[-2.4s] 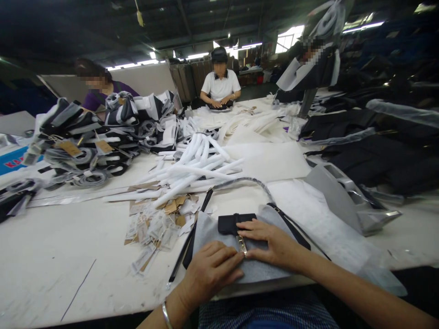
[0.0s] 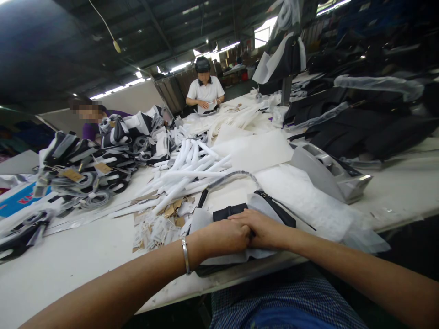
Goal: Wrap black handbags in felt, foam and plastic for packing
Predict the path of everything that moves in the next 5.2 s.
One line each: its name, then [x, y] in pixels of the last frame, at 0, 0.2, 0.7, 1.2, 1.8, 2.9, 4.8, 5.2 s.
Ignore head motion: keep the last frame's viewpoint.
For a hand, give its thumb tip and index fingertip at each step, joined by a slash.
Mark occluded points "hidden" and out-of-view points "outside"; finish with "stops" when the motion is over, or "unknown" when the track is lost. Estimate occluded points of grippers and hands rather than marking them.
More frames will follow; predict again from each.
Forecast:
left hand: [241, 238]/[240, 241] [240, 239]/[238, 242] [227, 231]/[232, 227] [234, 226]/[236, 228] [235, 227]/[236, 229] [241, 247]/[234, 228] [243, 251]/[233, 226] [243, 250]/[233, 228]
right hand: [243, 245]/[227, 230] [242, 244]/[227, 228] [240, 249]/[226, 224] [240, 249]/[227, 217] [240, 249]/[227, 216] [242, 233]/[235, 236] unknown

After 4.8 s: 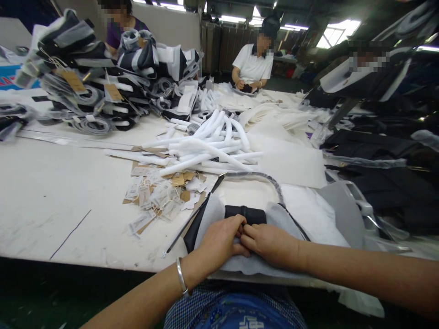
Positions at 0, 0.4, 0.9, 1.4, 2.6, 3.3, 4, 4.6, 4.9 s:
black handbag with gold clasp and grey felt wrap: [244, 237] [244, 237] [247, 240] [250, 241] [251, 240] [253, 240] [250, 243] [249, 239] [250, 239]
left hand: [249, 258]/[246, 229] [249, 257]/[245, 232] [250, 256]/[244, 238] [248, 243]/[251, 243] [248, 237]/[248, 238] [252, 232]/[253, 222] [248, 251]/[241, 224] [249, 253]/[238, 217] [248, 253]/[242, 215]

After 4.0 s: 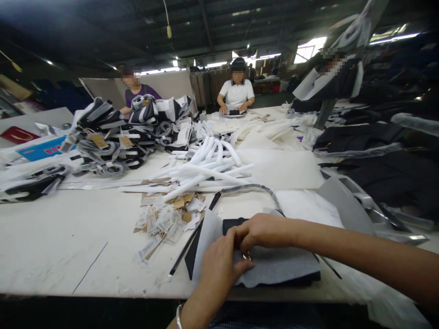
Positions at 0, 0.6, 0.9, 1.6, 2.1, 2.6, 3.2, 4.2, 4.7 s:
left hand: [249, 264]/[239, 236] [250, 266]/[237, 230] [250, 267]/[239, 228] [251, 265]/[247, 245] [252, 266]/[246, 246] [251, 266]/[245, 249] [251, 265]/[244, 253] [241, 255]/[245, 255] [238, 257]/[241, 261]
right hand: [248, 245]/[241, 254] [245, 255]/[247, 253] [256, 245]/[258, 251] [265, 252]/[263, 258] [254, 257]/[248, 254] [252, 256]/[250, 258] [245, 257]/[246, 260] [247, 253]/[242, 248] [249, 255]/[246, 255]

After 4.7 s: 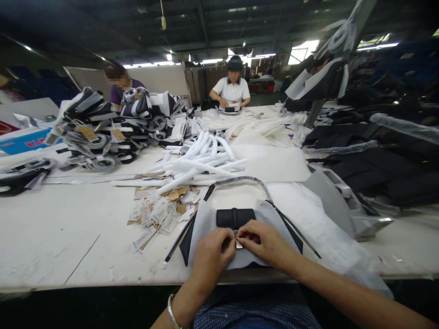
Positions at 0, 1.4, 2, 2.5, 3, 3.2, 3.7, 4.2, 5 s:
left hand: [231, 242]/[233, 245] [235, 244]/[244, 245] [235, 232]/[235, 233] [239, 229]/[242, 231] [236, 231]/[237, 233] [236, 230]/[237, 232] [233, 229]/[237, 234] [233, 230]/[235, 234] [234, 226]/[237, 230]
right hand: [240, 240]/[238, 240] [244, 237]/[239, 238] [244, 240]/[241, 229] [240, 241]/[241, 237] [240, 239]/[238, 243] [241, 240]/[237, 244] [241, 239]/[236, 240] [238, 239]/[234, 247] [240, 240]/[239, 240]

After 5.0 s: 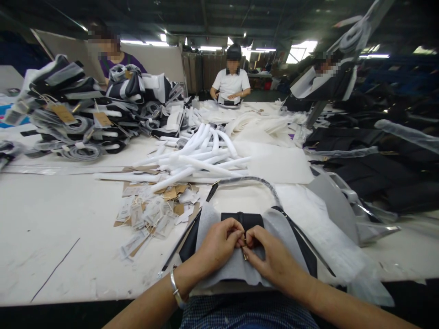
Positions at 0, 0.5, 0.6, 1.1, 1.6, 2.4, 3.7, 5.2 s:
left hand: [241, 232]/[244, 236] [244, 230]/[243, 233] [244, 231]/[243, 234] [238, 224]/[241, 226] [252, 262]/[249, 250] [240, 249]/[242, 250] [252, 259]/[250, 248] [241, 240]/[242, 242]
right hand: [247, 247]/[247, 248] [247, 248]/[246, 250] [248, 247]/[246, 252] [251, 244]/[247, 253] [250, 245]/[248, 250] [247, 246]/[247, 249] [252, 247]/[247, 253] [246, 261]/[239, 244]

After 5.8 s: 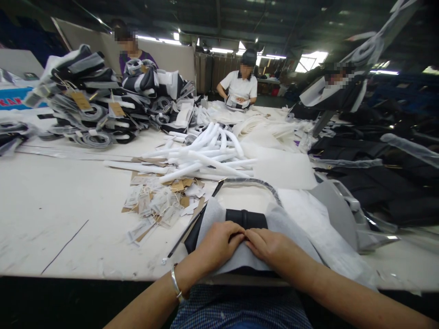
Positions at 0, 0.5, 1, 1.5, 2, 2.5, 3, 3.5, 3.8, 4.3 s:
left hand: [245, 237]/[251, 237] [243, 237]/[250, 238] [242, 235]/[250, 235] [244, 234]/[249, 232] [248, 233]/[250, 229] [251, 235]/[249, 239] [204, 211]/[198, 208] outside [187, 300]/[197, 278] [240, 270]/[251, 255]
right hand: [249, 242]/[245, 239] [249, 239]/[249, 248] [253, 255]/[246, 239] [259, 237]/[250, 229] [259, 241]/[251, 233] [260, 243]/[251, 236] [261, 243]/[249, 240] [262, 250]/[249, 242] [261, 246]/[250, 245] [260, 249]/[247, 239]

